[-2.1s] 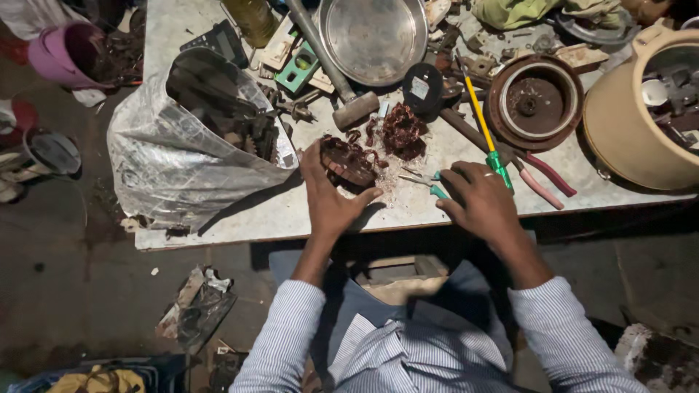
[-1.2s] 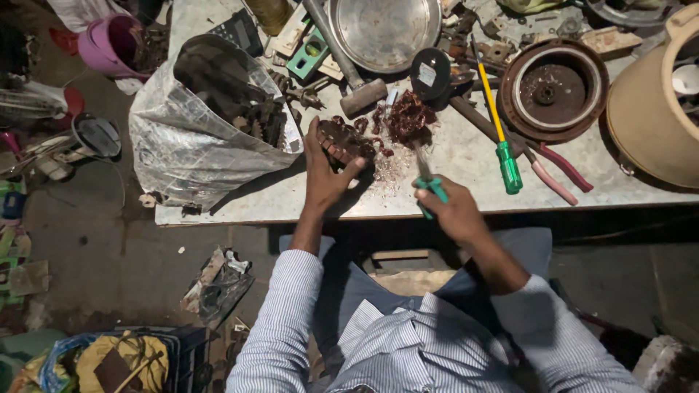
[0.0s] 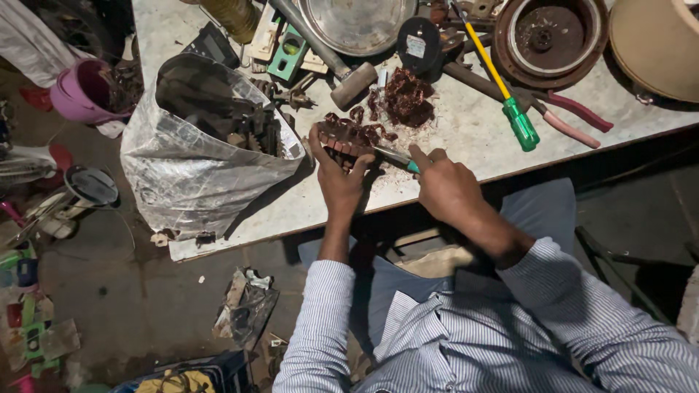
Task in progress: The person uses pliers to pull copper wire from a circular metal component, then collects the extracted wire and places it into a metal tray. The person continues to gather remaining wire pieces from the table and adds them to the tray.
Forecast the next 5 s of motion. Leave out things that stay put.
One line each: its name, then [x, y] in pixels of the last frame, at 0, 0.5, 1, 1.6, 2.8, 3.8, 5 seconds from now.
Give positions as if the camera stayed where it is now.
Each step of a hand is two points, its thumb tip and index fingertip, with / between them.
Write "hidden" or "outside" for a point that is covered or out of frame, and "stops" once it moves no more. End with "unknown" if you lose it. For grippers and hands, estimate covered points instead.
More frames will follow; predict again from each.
round slotted metal motor stator: [345, 142] [349, 146] [354, 146] [349, 150] [337, 156] stops
teal-handled needle-nose pliers: [406, 163] [408, 166] [398, 165] [399, 163] [386, 186] [383, 170] [413, 161]
left hand: [371, 156]/[312, 125] [376, 160]/[316, 129] [383, 166]/[321, 134] [377, 166]/[316, 136] [370, 174]/[312, 139] [360, 169]/[308, 143] [357, 169]/[304, 144]
right hand: [427, 179]/[414, 145] [418, 184]/[413, 150] [410, 181]/[408, 146] [422, 173]/[421, 161] [404, 191]/[379, 184] [388, 185]/[392, 178] [427, 170]/[420, 174]

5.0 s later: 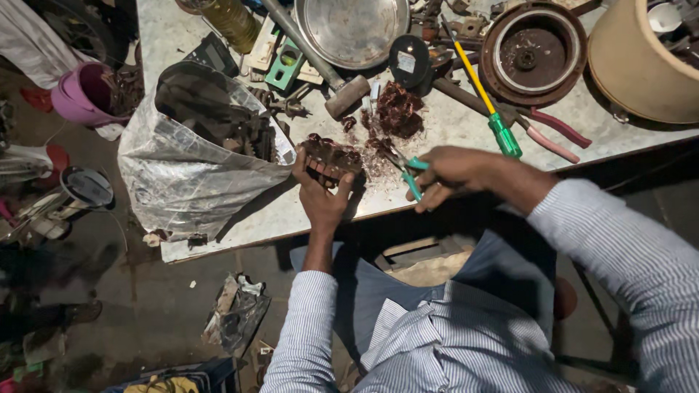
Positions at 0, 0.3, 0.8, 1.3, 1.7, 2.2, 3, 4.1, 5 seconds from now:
teal-handled needle-nose pliers: [405, 168] [405, 160] [408, 153] [411, 145] [411, 145] [411, 145] [401, 151] [395, 193] [377, 184]
left hand: [351, 175]/[300, 149] [351, 178]/[300, 151] [346, 173]/[297, 146] [345, 173]/[299, 148] [343, 170]/[297, 151] [357, 168]/[300, 149] [340, 173]/[292, 148] [316, 163]/[295, 139] [307, 153]/[293, 132]
right hand: [419, 177]/[412, 181] [416, 161]/[421, 158] [322, 4]/outside unknown

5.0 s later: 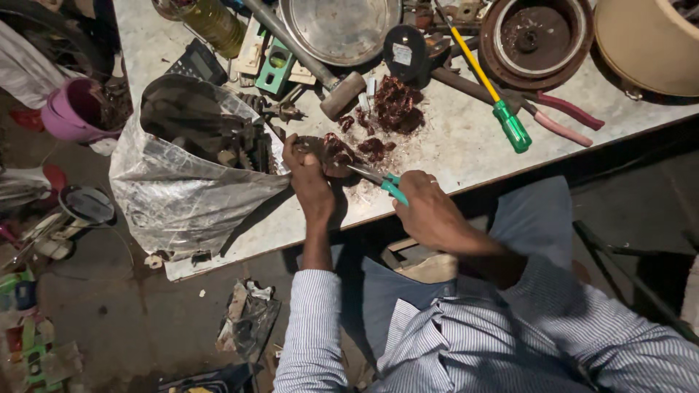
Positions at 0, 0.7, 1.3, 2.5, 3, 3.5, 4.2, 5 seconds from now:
round slotted metal motor stator: [323, 155] [321, 162] [326, 170] [319, 164] [318, 163] [316, 162] [315, 170] [317, 170]
teal-handled needle-nose pliers: [386, 182] [379, 181] [375, 198] hidden [429, 150] [380, 174] [369, 176] [398, 153]
left hand: [309, 156]/[293, 135] [326, 166]/[296, 142] [327, 171]/[297, 151] [318, 163]/[276, 141] [304, 159]/[282, 141] [312, 161]/[286, 146] [324, 166]/[295, 149] [317, 166]/[283, 152]
right hand: [397, 202]/[402, 187] [388, 196]/[399, 180] [370, 203]/[370, 215] [425, 139]/[426, 133] [459, 168]/[450, 146] [408, 189]/[400, 173] [385, 189]/[388, 180] [395, 158]/[397, 170]

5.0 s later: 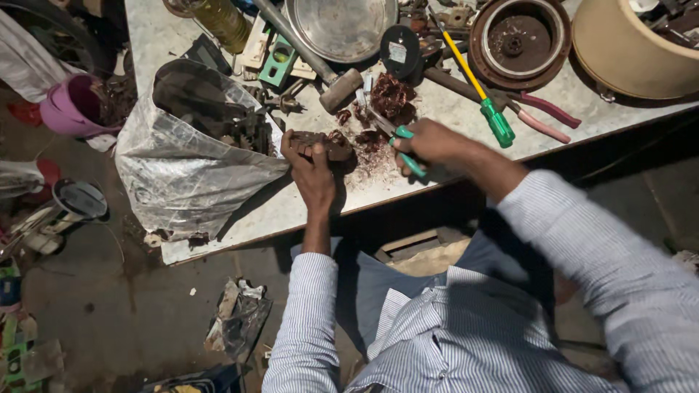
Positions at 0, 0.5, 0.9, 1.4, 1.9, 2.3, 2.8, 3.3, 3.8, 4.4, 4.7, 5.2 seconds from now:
teal-handled needle-nose pliers: [396, 136] [426, 88] [435, 71] [384, 95] [427, 155] [423, 175] [428, 191] [409, 185] [398, 177] [391, 169] [389, 167] [382, 166]
left hand: [320, 143]/[288, 130] [332, 145]/[275, 125] [318, 144]/[268, 129] [312, 146]/[273, 130] [327, 145]/[302, 122] [337, 149]/[301, 130] [342, 146]/[300, 131] [340, 160]/[305, 137] [351, 167]/[304, 141] [326, 172]/[288, 149] [335, 172]/[290, 148] [348, 170]/[298, 149]
right hand: [394, 141]/[395, 153] [397, 120]/[397, 116] [406, 102]/[405, 96] [415, 85]/[416, 82] [436, 163]/[414, 150] [417, 204]/[396, 189] [419, 221]/[402, 208] [411, 214]/[400, 205] [427, 188]/[417, 174] [419, 186]/[401, 156] [418, 186]/[399, 153] [407, 179]/[400, 160]

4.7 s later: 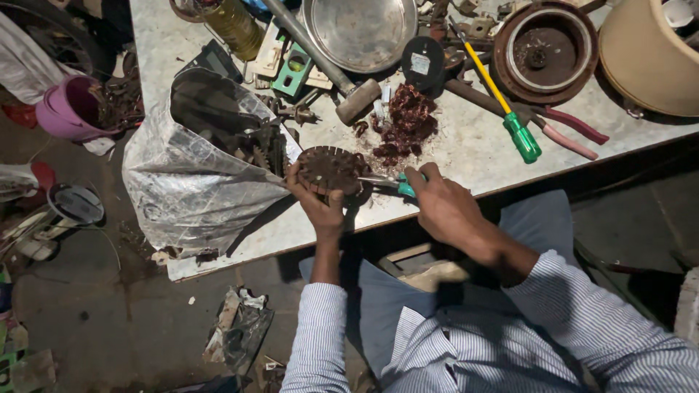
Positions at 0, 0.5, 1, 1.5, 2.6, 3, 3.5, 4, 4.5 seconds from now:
round slotted metal motor stator: [330, 171] [333, 171] [336, 170] [346, 172] [328, 179] [330, 178] stops
teal-handled needle-nose pliers: [398, 184] [390, 183] [391, 171] [388, 167] [401, 155] [392, 168] [426, 176] [404, 184] [391, 186]
left hand: [342, 190]/[295, 163] [355, 187]/[302, 164] [369, 181]/[312, 163] [371, 165]/[310, 160] [349, 182]/[293, 165] [344, 184]/[298, 166] [327, 177]/[299, 157] [336, 175]/[313, 161] [343, 177]/[314, 164]
right hand: [428, 205]/[408, 170] [416, 197]/[409, 177] [410, 178]/[411, 166] [403, 165]/[404, 160] [398, 165]/[400, 174] [397, 190]/[390, 188] [443, 195]/[430, 182] [431, 202]/[417, 175] [416, 203]/[409, 184]

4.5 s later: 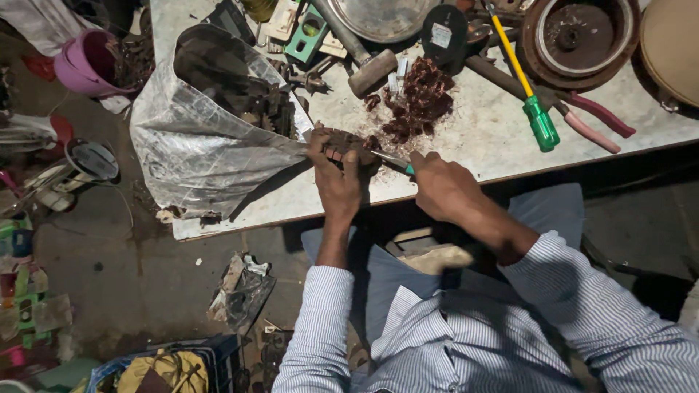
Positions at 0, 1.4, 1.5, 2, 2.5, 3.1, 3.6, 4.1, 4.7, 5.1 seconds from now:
teal-handled needle-nose pliers: [403, 165] [396, 165] [396, 165] [390, 154] [410, 146] [425, 149] [424, 175] [401, 170] [386, 168] [390, 172]
left hand: [353, 151]/[325, 136] [373, 162]/[331, 139] [373, 162]/[330, 136] [379, 162]/[336, 142] [367, 161]/[315, 132] [358, 161]/[312, 130] [356, 161]/[313, 132] [342, 160]/[304, 131] [351, 167]/[313, 132] [353, 171]/[313, 139]
right hand: [427, 184]/[421, 164] [399, 187]/[404, 179] [400, 189]/[404, 177] [382, 171]/[383, 168] [406, 152]/[406, 165] [436, 156]/[426, 159] [442, 192]/[425, 179] [427, 192]/[409, 156] [408, 185]/[389, 155] [387, 182]/[390, 189]

